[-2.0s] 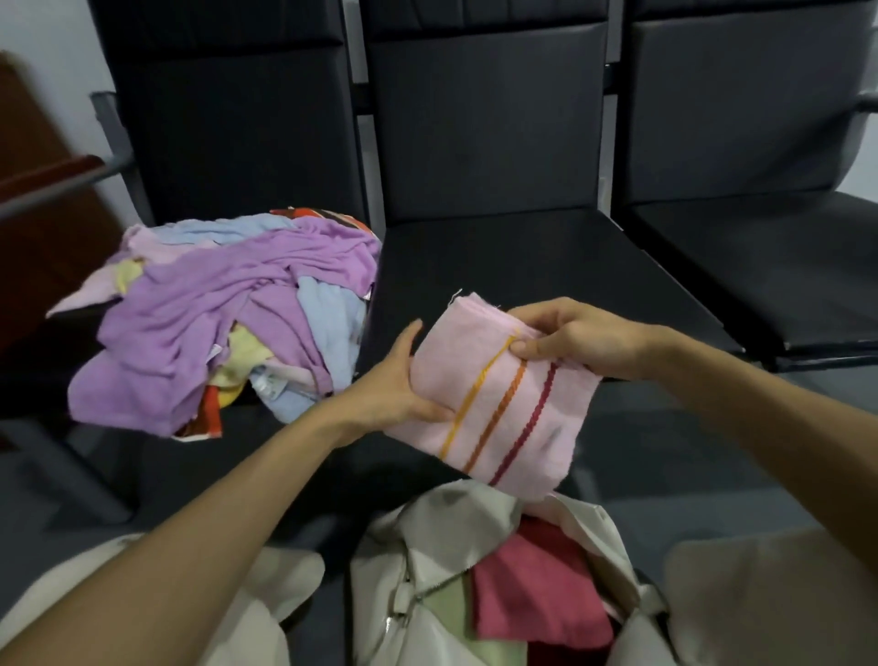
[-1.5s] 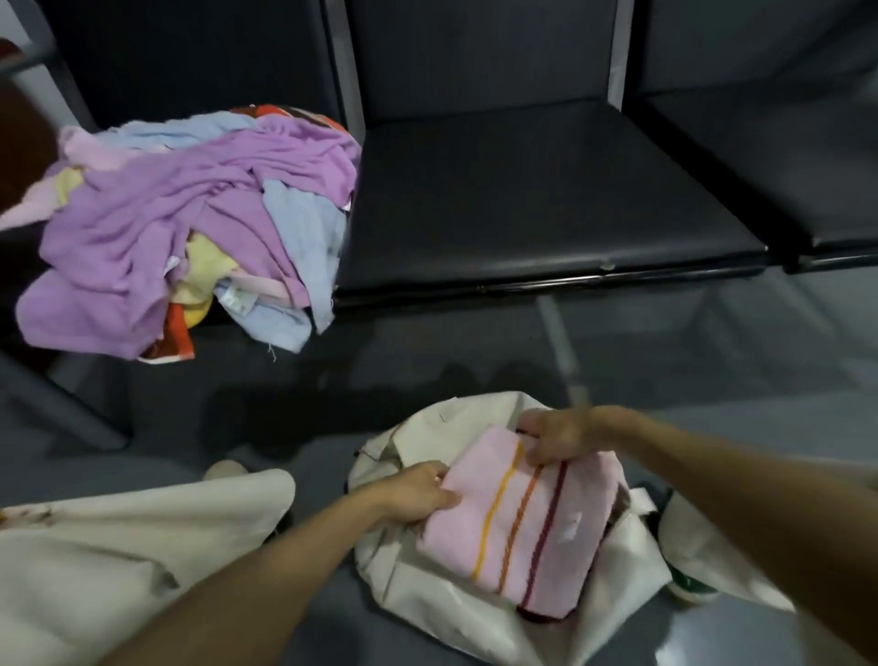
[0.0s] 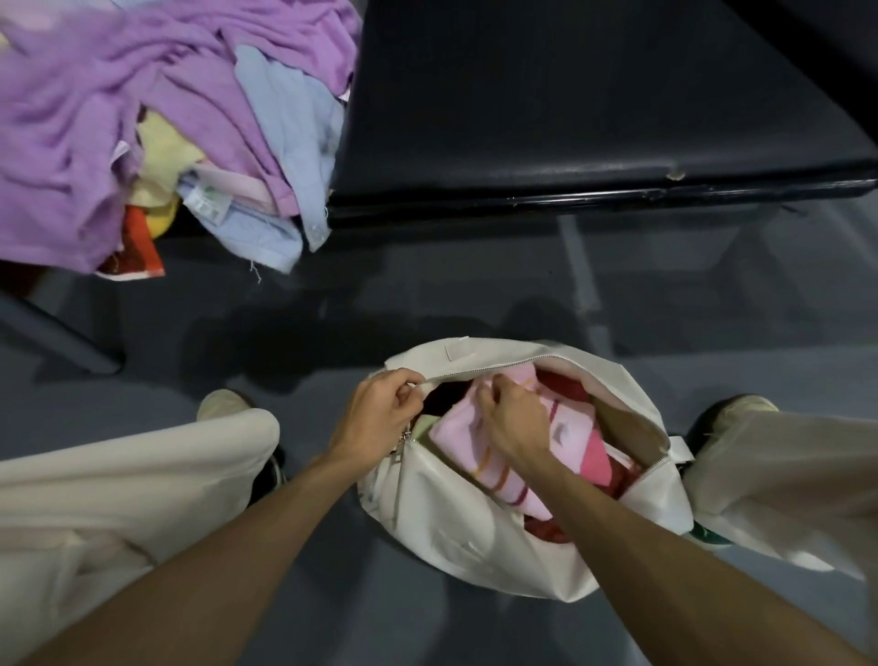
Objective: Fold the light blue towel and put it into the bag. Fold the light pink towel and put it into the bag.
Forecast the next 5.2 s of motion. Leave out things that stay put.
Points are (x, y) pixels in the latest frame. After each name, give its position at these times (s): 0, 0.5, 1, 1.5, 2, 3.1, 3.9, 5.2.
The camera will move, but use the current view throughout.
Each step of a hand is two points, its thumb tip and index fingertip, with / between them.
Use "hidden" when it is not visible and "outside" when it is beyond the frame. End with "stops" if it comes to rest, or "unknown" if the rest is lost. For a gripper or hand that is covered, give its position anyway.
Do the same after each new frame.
light pink striped towel: (508, 439) (475, 428) (468, 433) (472, 444) stops
purple towel: (89, 96) (89, 96) (89, 96) (89, 96) (89, 96) (169, 81) (480, 202) (462, 234)
left hand: (415, 391)/(422, 385) (423, 383)/(427, 380) (441, 403)/(444, 394) (444, 321)/(458, 317) (163, 170)/(188, 155) (181, 38)/(202, 49) (353, 141)/(341, 110) (355, 163)/(371, 148)
right hand: (489, 380)/(490, 392) (489, 441)/(490, 422) (483, 449)/(473, 413) (534, 341)/(529, 355) (320, 150)/(313, 164) (280, 42)/(251, 19) (643, 153)/(642, 158) (602, 145)/(612, 155)

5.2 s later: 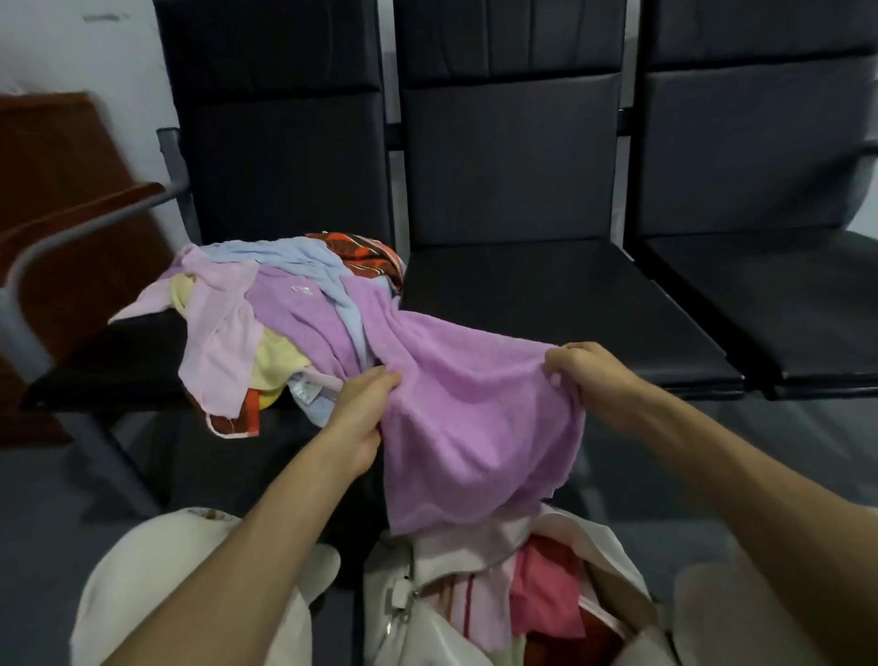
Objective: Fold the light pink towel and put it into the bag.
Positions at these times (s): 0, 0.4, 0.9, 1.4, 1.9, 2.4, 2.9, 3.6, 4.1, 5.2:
purple towel: (466, 412) (482, 420) (480, 445) (493, 419) (485, 425) (484, 427) (483, 430) (488, 417) (494, 438) (498, 358)
left hand: (402, 376)/(412, 368) (390, 361)/(390, 361) (391, 371)/(400, 370) (348, 353)/(370, 367) (320, 341)/(319, 328) (324, 350)/(331, 344) (352, 348)/(365, 355) (321, 315)/(318, 314) (339, 341)/(336, 329) (322, 225)/(330, 228)
right hand: (544, 374)/(550, 380) (575, 369)/(587, 368) (583, 453)/(595, 446) (646, 314)/(620, 347) (626, 342)/(632, 330) (641, 375)/(626, 373) (595, 387)/(585, 400) (666, 317)/(657, 317) (672, 331)/(652, 323) (705, 241)/(674, 215)

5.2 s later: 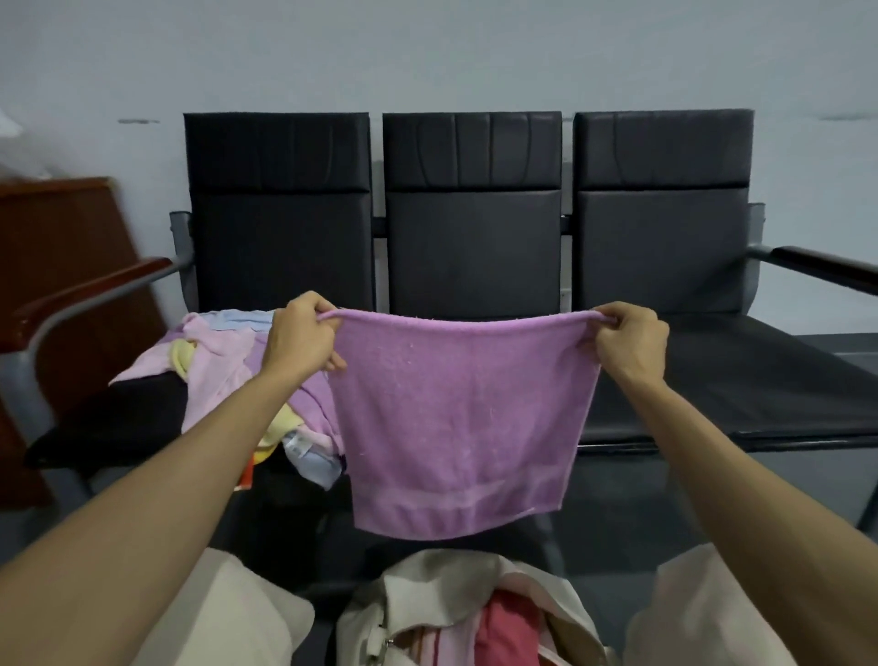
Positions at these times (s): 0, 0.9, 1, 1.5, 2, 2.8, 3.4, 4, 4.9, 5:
purple towel: (462, 419) (466, 385) (466, 400) (466, 391) (467, 391) (463, 398) (433, 411) (459, 418) (466, 464) (469, 477)
left hand: (329, 316)/(334, 318) (380, 320)/(382, 320) (382, 347)/(385, 347) (395, 395)/(399, 397) (378, 391)/(384, 394) (393, 411)/(374, 407) (359, 348)/(364, 353) (491, 391)/(494, 398) (442, 458)/(439, 438) (444, 454)/(441, 447)
right hand: (605, 334)/(584, 315) (561, 316)/(555, 316) (562, 346)/(553, 346) (549, 394)/(537, 402) (561, 389)/(552, 391) (547, 408)/(557, 411) (495, 391)/(495, 402) (513, 395)/(484, 411) (467, 407)/(459, 424) (482, 419)/(481, 440)

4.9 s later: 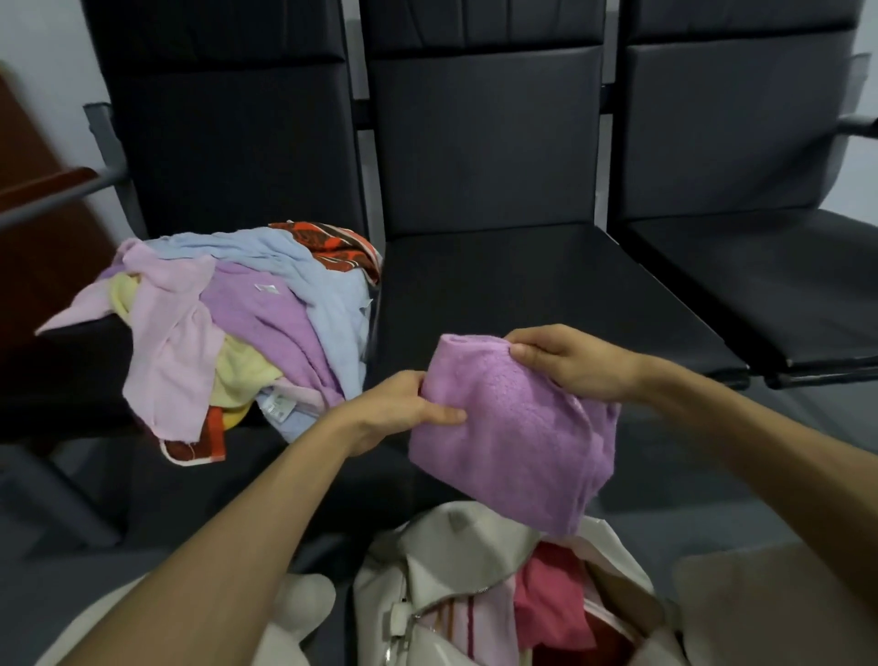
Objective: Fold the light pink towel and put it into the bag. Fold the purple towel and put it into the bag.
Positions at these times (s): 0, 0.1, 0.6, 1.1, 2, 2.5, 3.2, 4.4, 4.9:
purple towel: (514, 428) (519, 444) (577, 620) (573, 665) (566, 641) (563, 631) (552, 602) stops
light blue towel: (313, 282) (313, 282) (313, 282) (313, 282) (313, 282) (313, 282) (313, 282) (322, 281) (384, 296)
left hand: (474, 416)/(466, 386) (477, 410)/(470, 399) (527, 562)/(526, 556) outside outside/(579, 648) (527, 659)/(553, 641) (509, 565)/(528, 569) (241, 364)/(262, 353) (371, 333)/(378, 321)
right hand: (508, 346)/(496, 369) (529, 360)/(528, 388) (586, 542)/(580, 555) (612, 594)/(591, 574) outside outside (612, 603)/(592, 602) (350, 327)/(343, 337) (487, 262)/(472, 266)

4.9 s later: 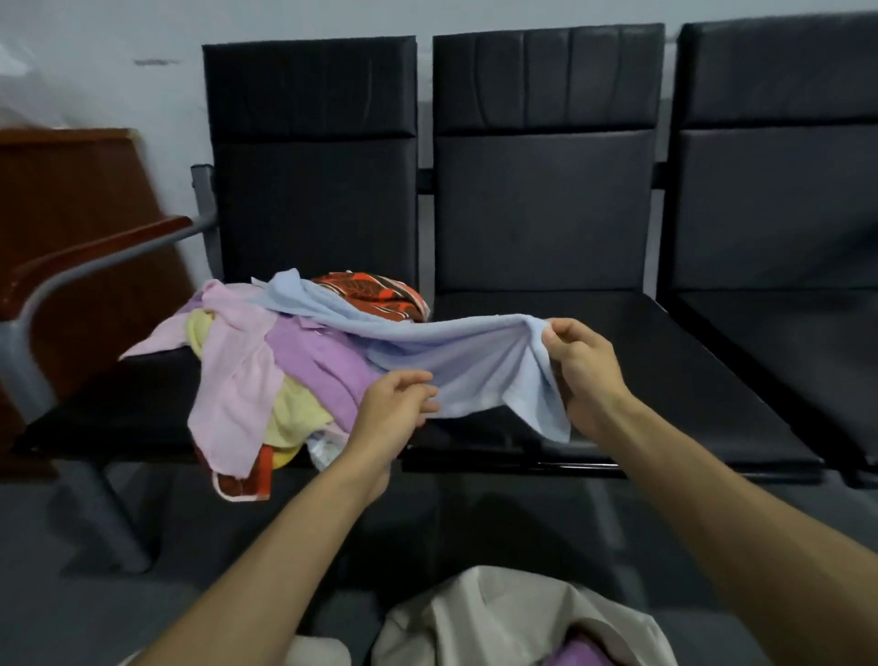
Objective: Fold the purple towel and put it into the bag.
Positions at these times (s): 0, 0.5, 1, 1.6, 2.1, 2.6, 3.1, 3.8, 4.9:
light blue towel: (432, 350) (493, 390) (511, 432) (492, 448) (508, 471) (527, 485) (550, 498) (527, 524) (543, 521)
left hand: (424, 389)/(432, 379) (505, 397)/(501, 385) (497, 432)/(495, 416) (476, 433)/(484, 425) (411, 430)/(427, 427) (409, 416)/(423, 425) (396, 455)/(380, 444) (380, 440)/(386, 424) (378, 440)/(377, 463)
right hand: (543, 330)/(528, 333) (628, 385)/(613, 399) (612, 479)/(611, 470) (513, 430)/(521, 428) (602, 480)/(609, 457) (641, 388)/(636, 414) (696, 386)/(697, 381) (668, 435)/(658, 433) (699, 405)/(693, 402)

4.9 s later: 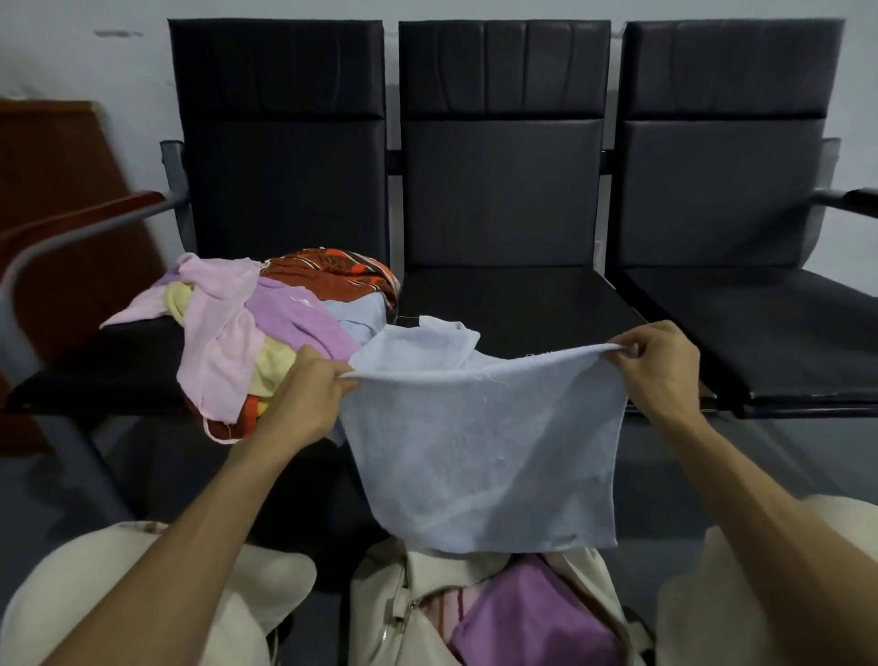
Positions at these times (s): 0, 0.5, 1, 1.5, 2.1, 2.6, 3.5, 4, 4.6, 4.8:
light blue towel: (487, 439) (472, 445) (506, 457) (498, 448) (481, 451) (481, 462) (478, 424) (487, 415) (484, 418) (488, 400)
left hand: (351, 380)/(351, 397) (391, 362)/(410, 370) (344, 340)/(359, 344) (359, 367)/(352, 353) (339, 335)/(344, 348) (328, 345)/(346, 329) (325, 319)/(345, 299) (342, 319)/(347, 314) (348, 303)/(348, 300) (357, 276)/(360, 278)
right hand: (612, 347)/(608, 345) (553, 368)/(548, 374) (652, 314)/(642, 310) (654, 335)/(633, 324) (617, 366)/(631, 389) (623, 405)/(604, 400) (618, 328)/(622, 324) (643, 317)/(629, 310) (647, 321)/(649, 319) (655, 295)/(649, 299)

